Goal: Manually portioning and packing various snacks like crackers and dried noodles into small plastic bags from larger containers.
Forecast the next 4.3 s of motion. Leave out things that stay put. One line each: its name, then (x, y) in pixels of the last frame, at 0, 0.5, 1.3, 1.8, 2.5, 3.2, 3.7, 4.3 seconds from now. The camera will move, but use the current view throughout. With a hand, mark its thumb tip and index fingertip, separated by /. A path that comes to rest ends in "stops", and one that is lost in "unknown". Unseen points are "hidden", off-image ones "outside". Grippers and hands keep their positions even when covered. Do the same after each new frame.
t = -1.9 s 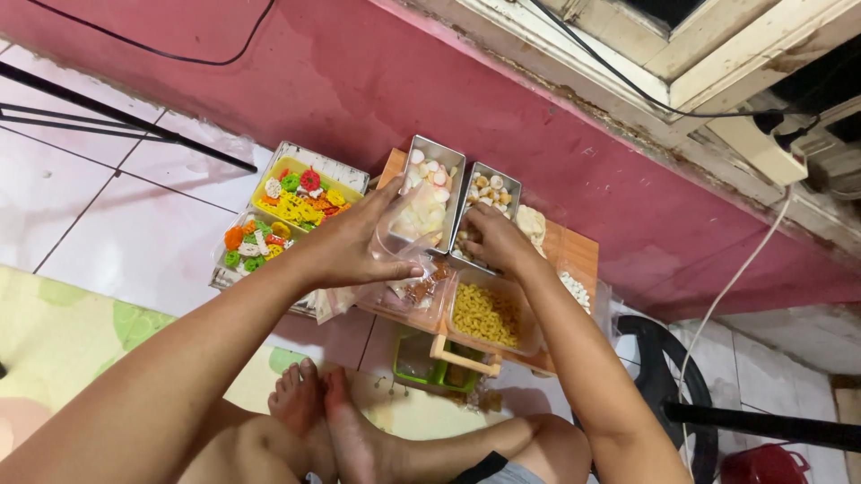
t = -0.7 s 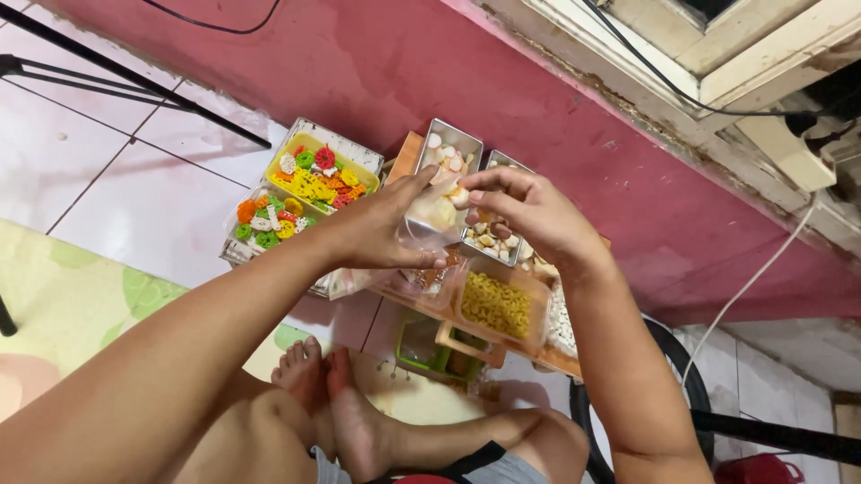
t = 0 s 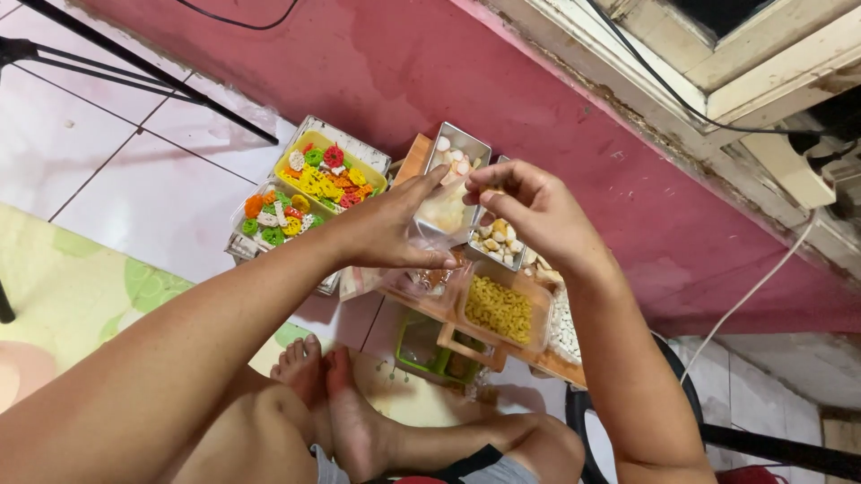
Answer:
larger clear plastic bag: (435, 226) (435, 227) (438, 241) (454, 249) (467, 289) (393, 321) (387, 311) (383, 315)
flat beige cracker: (560, 223) (560, 223) (559, 211) (486, 194) hidden hidden hidden hidden
left hand: (452, 265)/(445, 168) (452, 261)/(439, 154) (450, 277)/(447, 167) (459, 293)/(469, 178) (465, 264)/(447, 245) (381, 299)/(366, 298) (365, 310)/(366, 281) (369, 311)/(363, 278)
right hand: (482, 198)/(473, 176) (575, 178)/(574, 170) (567, 227)/(570, 216) (509, 248)/(501, 208) (485, 327)/(483, 322) (425, 352)/(419, 347) (412, 326)/(406, 317) (409, 333)/(416, 318)

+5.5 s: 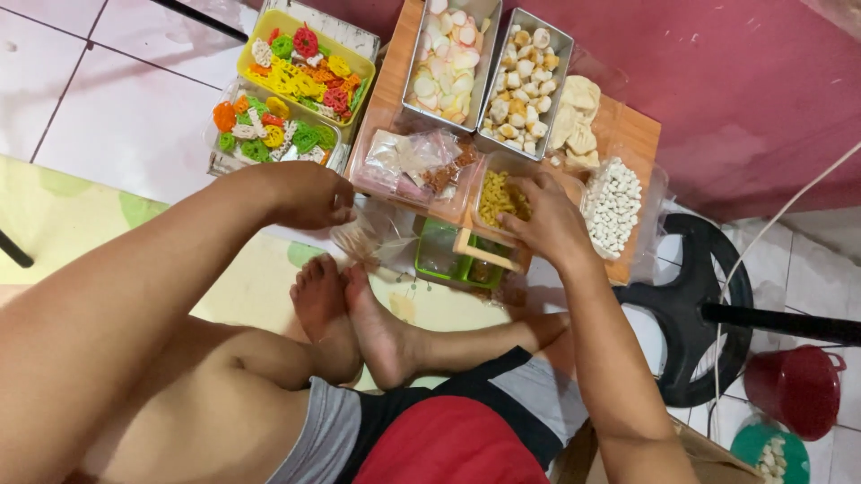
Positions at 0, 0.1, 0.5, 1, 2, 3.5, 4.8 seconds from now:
small sachet of chili seasoning: (441, 176) (441, 176) (441, 176) hidden hidden (461, 156) (434, 175)
left hand: (347, 216)/(348, 213) (346, 217)/(346, 213) (348, 207)/(343, 200) (343, 209)/(342, 200) (347, 212)/(343, 196) (346, 214)/(341, 194) (343, 210)/(336, 191)
right hand: (501, 221)/(509, 187) (502, 215)/(513, 185) (445, 179)/(451, 160) (423, 173)/(428, 141) (434, 186)/(439, 165) (457, 173)/(477, 159) (456, 167)/(460, 160)

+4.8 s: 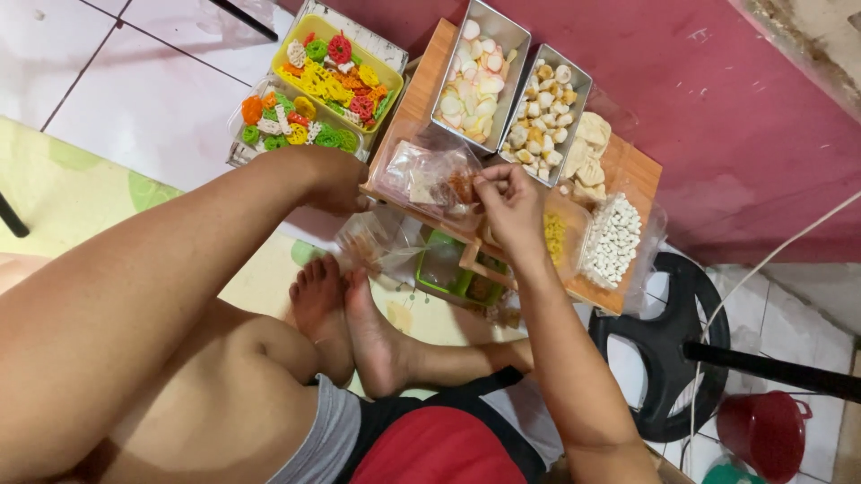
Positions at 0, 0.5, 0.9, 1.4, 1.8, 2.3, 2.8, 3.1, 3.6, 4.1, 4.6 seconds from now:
larger clear plastic bag: (379, 242) (379, 242) (376, 241) (376, 242) (376, 244) (389, 244) (387, 243) (383, 242) (379, 245) (394, 241) (432, 287)
small sachet of chili seasoning: (459, 186) (441, 193) (435, 194) (434, 196) (441, 194) (441, 207) (415, 226) (406, 228) hidden hidden hidden
left hand: (368, 210)/(360, 190) (369, 210)/(360, 190) (369, 212)/(358, 195) (367, 211)/(358, 195) (363, 224)/(373, 219) (360, 247)/(386, 220) (357, 250)/(373, 224) (353, 253)/(374, 226) (353, 260)/(366, 228) (361, 249)/(374, 221) (339, 191)/(328, 164)
right hand: (481, 180)/(485, 174) (439, 199)/(457, 176) (435, 203)/(451, 184) (438, 201)/(447, 173) (450, 186)/(448, 175) (452, 199)/(451, 182) (423, 223)/(421, 213) (413, 227)/(408, 218) (397, 231)/(392, 218) (420, 297)/(419, 290) (470, 300)/(475, 290)

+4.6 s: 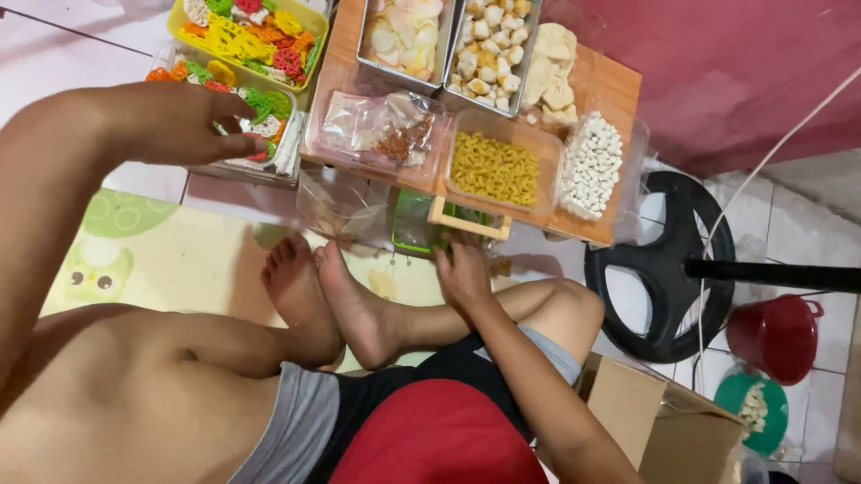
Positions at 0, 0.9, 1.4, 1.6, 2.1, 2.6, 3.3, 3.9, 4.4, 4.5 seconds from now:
small clear plastic pouch: hidden hidden (469, 216) (523, 193) (531, 174) (529, 172) (528, 149) (516, 161) stops
left hand: (250, 150)/(239, 124) (253, 169)/(245, 128) (443, 199)/(437, 175) (503, 236)/(541, 158) (528, 199)/(538, 142) (536, 197)/(553, 134) (523, 145)/(525, 101) (508, 162)/(493, 160) (509, 166)/(493, 169) (503, 162)/(487, 163)
right hand: (439, 251)/(445, 240) (451, 225)/(453, 212) (494, 226)/(490, 215) (549, 192)/(546, 177) (561, 170)/(569, 155) (551, 180)/(568, 157) (542, 171)/(564, 155) (510, 174)/(532, 161) (516, 171)/(514, 173) (516, 178)/(497, 165)

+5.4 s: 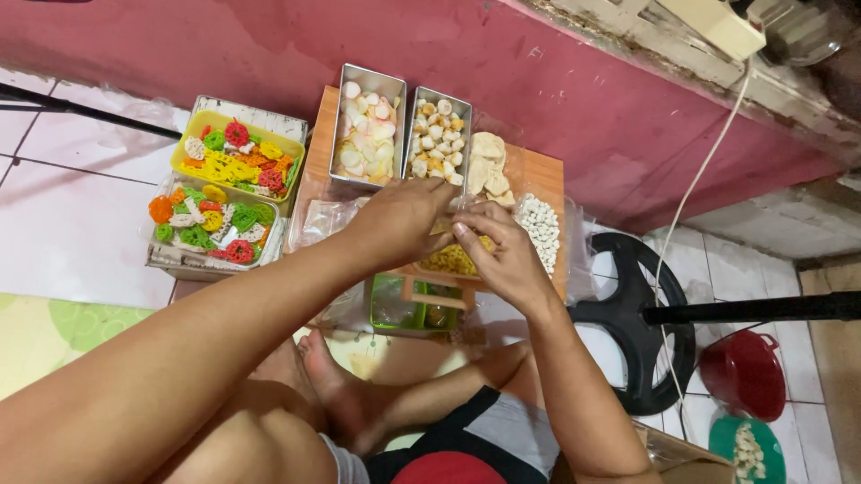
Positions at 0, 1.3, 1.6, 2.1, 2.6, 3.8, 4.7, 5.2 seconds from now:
small clear plastic pouch: (457, 215) (441, 229) (441, 231) (439, 233) (446, 235) (457, 236) stops
handful of yellow macaroni: hidden hidden (476, 236) (475, 239) (489, 234) (489, 223) stops
left hand: (445, 237)/(453, 197) (449, 242)/(453, 211) (447, 245)/(452, 213) (443, 248)/(450, 215) (449, 249)/(456, 216) (459, 250)/(462, 220) stops
right hand: (460, 228)/(448, 221) (447, 252)/(446, 237) (465, 250)/(463, 236) (480, 236)/(475, 221) (492, 224)/(487, 215) (479, 232)/(475, 211) (483, 224)/(479, 213) (486, 218)/(481, 207)

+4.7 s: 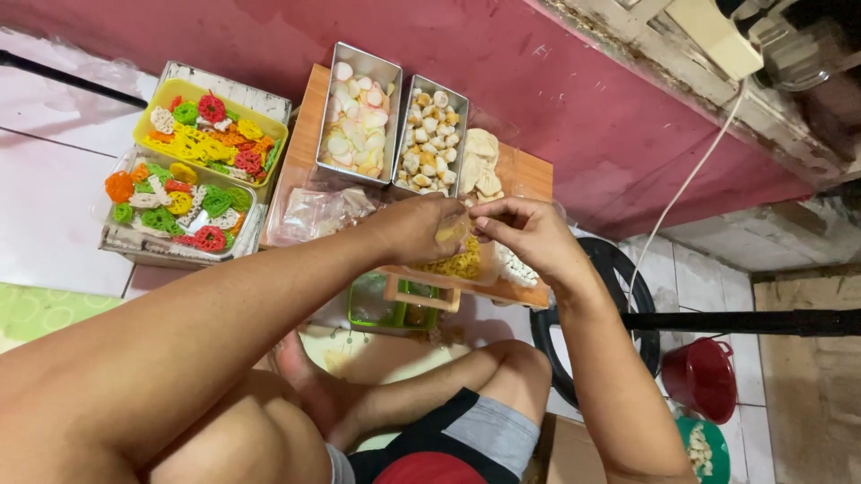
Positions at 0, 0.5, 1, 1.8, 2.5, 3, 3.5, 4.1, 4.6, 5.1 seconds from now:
right hand: (483, 224)/(478, 211) (485, 218)/(480, 206) (491, 228)/(480, 209) (481, 221)/(477, 203) (486, 225)/(480, 205) (506, 228)/(485, 202) (495, 218)/(481, 200) (496, 216)/(479, 201) (489, 214)/(475, 197) (489, 209)/(481, 193)

